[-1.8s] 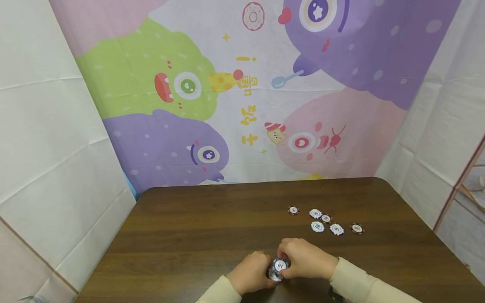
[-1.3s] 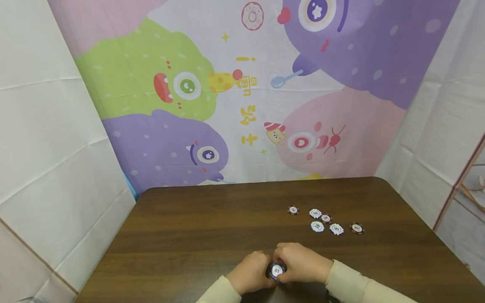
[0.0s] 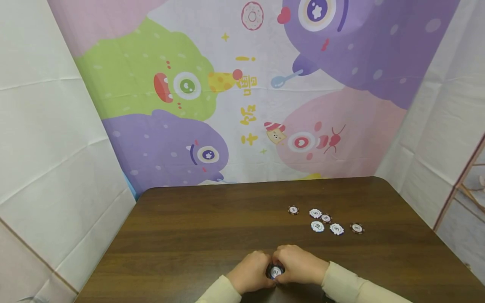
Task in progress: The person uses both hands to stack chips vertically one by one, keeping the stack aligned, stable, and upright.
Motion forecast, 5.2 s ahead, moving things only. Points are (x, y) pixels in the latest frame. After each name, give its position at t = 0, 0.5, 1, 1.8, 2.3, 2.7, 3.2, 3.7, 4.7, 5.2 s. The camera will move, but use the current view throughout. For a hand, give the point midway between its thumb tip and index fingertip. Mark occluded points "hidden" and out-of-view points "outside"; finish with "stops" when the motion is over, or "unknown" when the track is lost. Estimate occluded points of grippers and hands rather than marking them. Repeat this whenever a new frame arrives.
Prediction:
dark-rimmed 100 poker chip: (357, 228) (357, 228) (357, 228) hidden hidden (356, 227) (356, 227) (356, 228) (330, 223) (306, 234)
right hand: (274, 268) (274, 265) (285, 245) (321, 223) (338, 218) (346, 221) (347, 226) (349, 228) (323, 220) (300, 232)

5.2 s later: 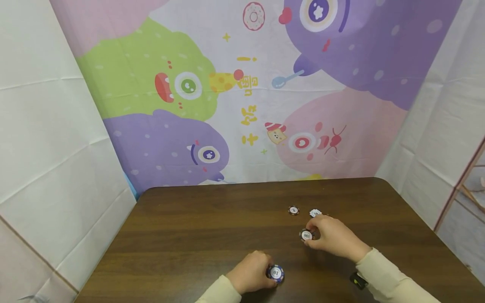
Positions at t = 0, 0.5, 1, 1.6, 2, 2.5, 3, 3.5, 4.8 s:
dark-rimmed 100 poker chip: (306, 235) (288, 253) (279, 266) (276, 271) stops
right hand: (300, 233) (284, 250) (276, 262) (271, 266) (271, 268) (272, 268) (278, 253) (305, 225) (330, 228)

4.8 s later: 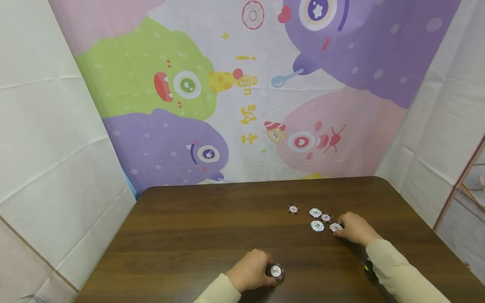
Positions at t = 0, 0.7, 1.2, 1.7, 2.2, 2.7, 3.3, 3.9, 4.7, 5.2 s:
white 5 poker chip: (336, 227) (335, 227) (325, 222) (302, 229) (286, 250) (279, 264) (277, 269) stops
right hand: (330, 228) (330, 227) (319, 220) (297, 228) (283, 247) (276, 260) (273, 265) (272, 267) (275, 250) (291, 228)

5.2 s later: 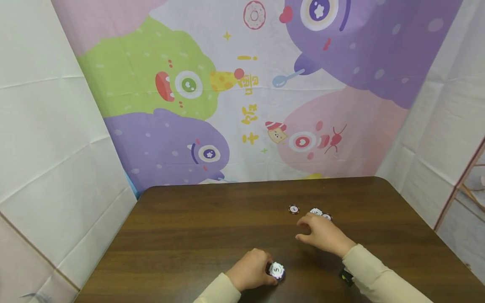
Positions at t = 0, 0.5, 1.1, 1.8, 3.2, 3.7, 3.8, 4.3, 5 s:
white 10 poker chip: (318, 225) (318, 225) (317, 224) (317, 224) (312, 224) (296, 234) (293, 237) (283, 254) (277, 268)
right hand: (292, 227) (308, 220) (311, 225) (313, 225) (307, 222) (291, 232) (288, 235) (278, 250) (274, 264)

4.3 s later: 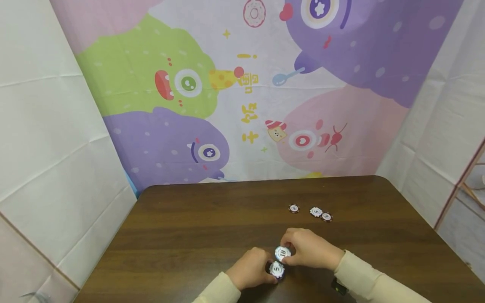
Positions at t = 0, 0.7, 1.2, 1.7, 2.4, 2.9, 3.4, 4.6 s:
white 10 poker chip: (283, 253) (277, 267) stops
right hand: (278, 249) (273, 263) (273, 264) unknown

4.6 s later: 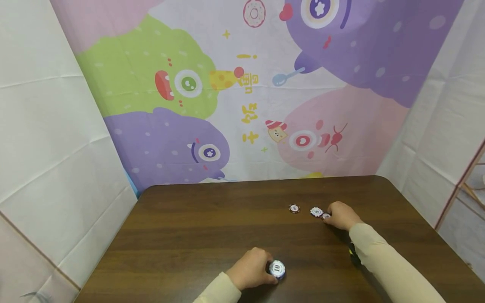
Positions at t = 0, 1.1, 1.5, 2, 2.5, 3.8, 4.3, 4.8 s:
dark-rimmed 50 poker chip: (327, 216) (330, 218) (318, 216) (300, 233) (285, 257) (279, 269) stops
right hand: (322, 216) (326, 217) (313, 215) (295, 231) (282, 253) (276, 265) stops

